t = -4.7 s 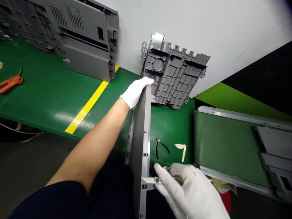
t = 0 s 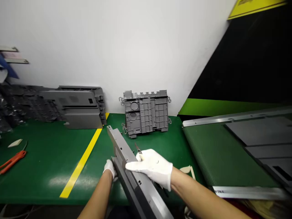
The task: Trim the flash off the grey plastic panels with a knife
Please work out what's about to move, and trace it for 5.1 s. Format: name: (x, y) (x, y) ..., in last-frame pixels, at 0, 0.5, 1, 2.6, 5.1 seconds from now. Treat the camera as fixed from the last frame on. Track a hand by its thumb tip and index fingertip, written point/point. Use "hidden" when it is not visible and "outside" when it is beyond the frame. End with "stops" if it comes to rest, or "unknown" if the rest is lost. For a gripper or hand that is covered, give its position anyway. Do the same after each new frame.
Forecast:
grey plastic panel with vents: (135, 179) (115, 177) (123, 172) (124, 176) hidden
cream-handled trimming knife: (139, 153) (123, 170) (118, 132) (126, 131) hidden
left hand: (112, 147)/(115, 154) (110, 121)/(112, 133) (114, 120)/(115, 130) (118, 121)/(119, 128) (118, 141)/(118, 131)
right hand: (126, 170)/(143, 170) (110, 178)/(124, 182) (118, 132)/(128, 137) (125, 130)/(135, 137) unknown

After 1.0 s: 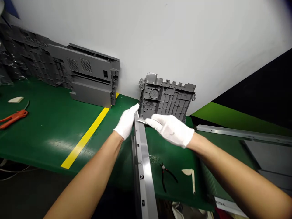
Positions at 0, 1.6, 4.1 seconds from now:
grey plastic panel with vents: (143, 170) (148, 178) hidden
cream-handled trimming knife: (145, 122) (158, 123) hidden
left hand: (139, 104)/(137, 116) (147, 107)/(143, 116) (147, 134)/(147, 120)
right hand: (147, 121)/(156, 131) (161, 122)/(166, 134) unknown

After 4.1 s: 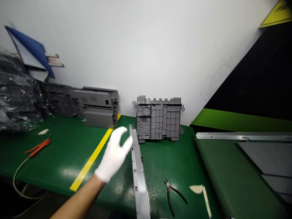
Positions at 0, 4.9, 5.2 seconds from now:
cream-handled trimming knife: hidden (181, 168) (185, 173)
red and black cutting pliers: (172, 193) (172, 193) (175, 187)

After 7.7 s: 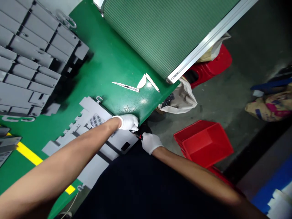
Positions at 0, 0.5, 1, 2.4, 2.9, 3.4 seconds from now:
grey plastic panel with vents and hooks: (91, 145) (84, 142) (83, 144) stops
red and black cutting pliers: (140, 137) (135, 135) (136, 135) (101, 109) (98, 108) (98, 106)
left hand: (137, 130)/(133, 131) (135, 128)/(129, 131) (134, 127)/(128, 128) (82, 94)/(85, 99) (81, 95)/(86, 98) (95, 97)/(95, 100)
right hand: (144, 138)/(144, 139) (139, 138)/(139, 138) (141, 137)/(140, 136) (94, 108)/(108, 114) (91, 109)/(105, 113) (91, 107)/(105, 111)

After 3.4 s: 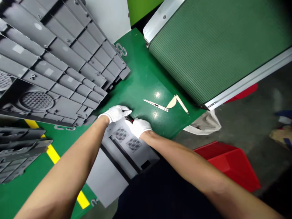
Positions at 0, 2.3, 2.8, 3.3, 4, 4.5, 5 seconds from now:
grey plastic panel with vents and hooks: (116, 159) (132, 164) (132, 161) (131, 159) (133, 156) (128, 156) (131, 157)
red and black cutting pliers: (131, 120) hidden hidden hidden (170, 137) (166, 140) (165, 141)
right hand: (126, 121)/(135, 125) (177, 140)/(180, 147) (173, 140)/(177, 143) (169, 139)/(174, 142) (168, 137)/(172, 140) (165, 141)/(168, 143) (164, 141)/(167, 145)

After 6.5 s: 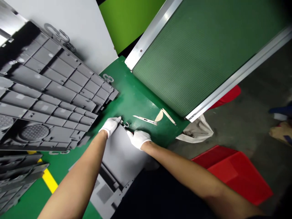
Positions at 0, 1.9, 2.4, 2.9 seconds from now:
grey plastic panel with vents and hooks: (114, 167) (115, 147) (126, 158) hidden
red and black cutting pliers: (131, 131) hidden (157, 138) (148, 141)
left hand: (123, 117)/(123, 122) (177, 122)/(172, 126) (124, 121)/(118, 123) unknown
right hand: (129, 131)/(135, 138) (152, 138)/(152, 144) (155, 140)/(160, 139) (144, 123)/(142, 124)

